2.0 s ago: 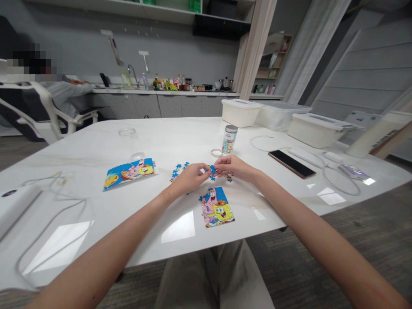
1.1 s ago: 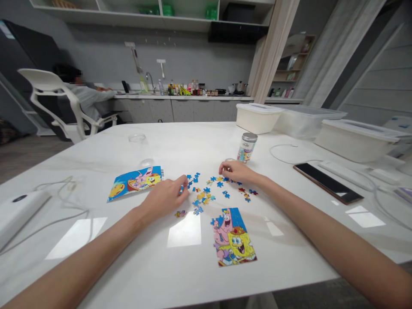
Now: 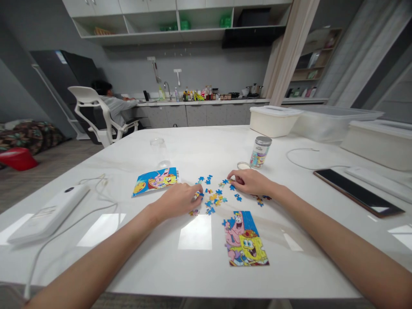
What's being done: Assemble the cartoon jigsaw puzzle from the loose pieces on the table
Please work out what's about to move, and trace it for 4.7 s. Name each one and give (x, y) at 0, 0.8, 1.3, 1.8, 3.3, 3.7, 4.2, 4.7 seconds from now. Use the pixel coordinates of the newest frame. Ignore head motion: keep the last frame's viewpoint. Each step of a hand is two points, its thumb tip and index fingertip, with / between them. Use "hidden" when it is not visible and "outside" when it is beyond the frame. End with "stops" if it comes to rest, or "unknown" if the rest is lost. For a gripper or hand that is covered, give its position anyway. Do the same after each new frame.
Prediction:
small blue jigsaw piece: (199, 195) (203, 197) (204, 196) (204, 199) (223, 193) (230, 211) stops
left hand: (200, 196)/(200, 194) (200, 198)/(203, 200) (201, 198)/(204, 198) (203, 202)/(204, 199) (224, 192)/(223, 196) (231, 210)/(230, 213) stops
right hand: (233, 182)/(229, 180) (234, 180)/(231, 181) (236, 176)/(232, 178) (236, 180)/(235, 182) (235, 178)/(232, 180) (236, 200)/(237, 202) (236, 203)/(235, 205) (236, 203)/(234, 205)

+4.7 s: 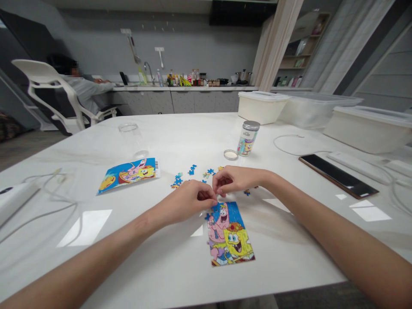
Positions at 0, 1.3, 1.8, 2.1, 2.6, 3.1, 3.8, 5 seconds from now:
small blue jigsaw piece: (216, 205) (220, 211) (224, 210) stops
left hand: (216, 203)/(215, 208) (212, 253)/(226, 232) (217, 252)/(232, 223) (210, 209)/(214, 203) (221, 232)/(225, 224) (211, 208)/(206, 214) (183, 193)/(177, 196) (191, 181)/(193, 175)
right hand: (219, 195)/(217, 197) (216, 187)/(216, 190) (228, 152)/(225, 156) (230, 153)/(227, 156) stops

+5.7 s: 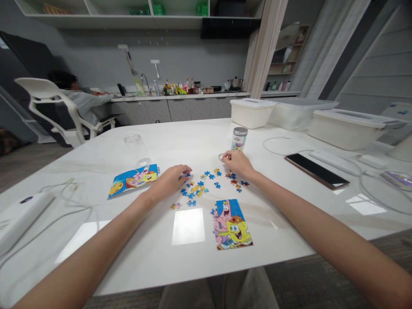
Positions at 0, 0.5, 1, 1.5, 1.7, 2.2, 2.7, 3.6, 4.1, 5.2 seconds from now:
left hand: (188, 176)/(192, 174) (190, 178)/(192, 173) (189, 176)/(189, 172) (169, 170)/(171, 171) (168, 181)/(164, 186) (176, 185)/(176, 186) (172, 178)/(175, 178) (173, 185)/(175, 187) (172, 185)/(171, 186) (179, 187)/(181, 185)
right hand: (224, 158)/(222, 161) (227, 155)/(225, 157) (228, 156)/(226, 160) (225, 166)/(225, 169) (224, 167)/(224, 170) (224, 168)/(224, 172) (223, 169)/(224, 172) (223, 170)/(225, 173) (223, 170)/(225, 173) (221, 173)/(216, 172)

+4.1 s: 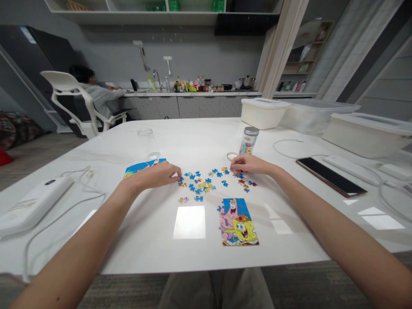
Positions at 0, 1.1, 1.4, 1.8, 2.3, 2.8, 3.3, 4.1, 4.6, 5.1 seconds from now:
left hand: (179, 180)/(179, 181) (187, 182)/(188, 181) (187, 183)/(187, 182) (187, 182)/(187, 182) (187, 182)/(187, 182) (180, 175)/(182, 175) (188, 177)/(194, 174) (128, 159)/(126, 171) (167, 211)/(162, 194) (164, 210)/(165, 201)
right hand: (231, 169)/(232, 173) (228, 171)/(224, 171) (233, 165)/(230, 167) (237, 170)/(235, 169) (234, 167)/(232, 168) (236, 171)/(232, 169) (240, 166)/(234, 168) (257, 158)/(250, 161) (261, 160)/(253, 160) (267, 210)/(267, 192)

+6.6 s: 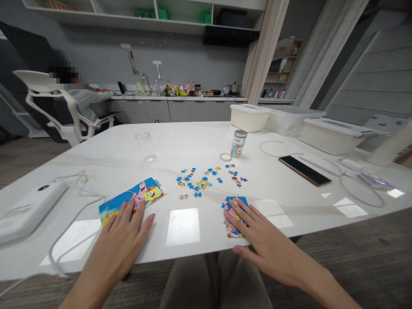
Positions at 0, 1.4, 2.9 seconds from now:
cartoon reference picture sheet: (131, 200) (142, 184) (142, 181)
left hand: (139, 228)/(149, 217) (159, 215)/(158, 198) (182, 173)/(178, 175)
right hand: (233, 249)/(224, 214) (222, 250)/(212, 210) (234, 152)/(232, 160)

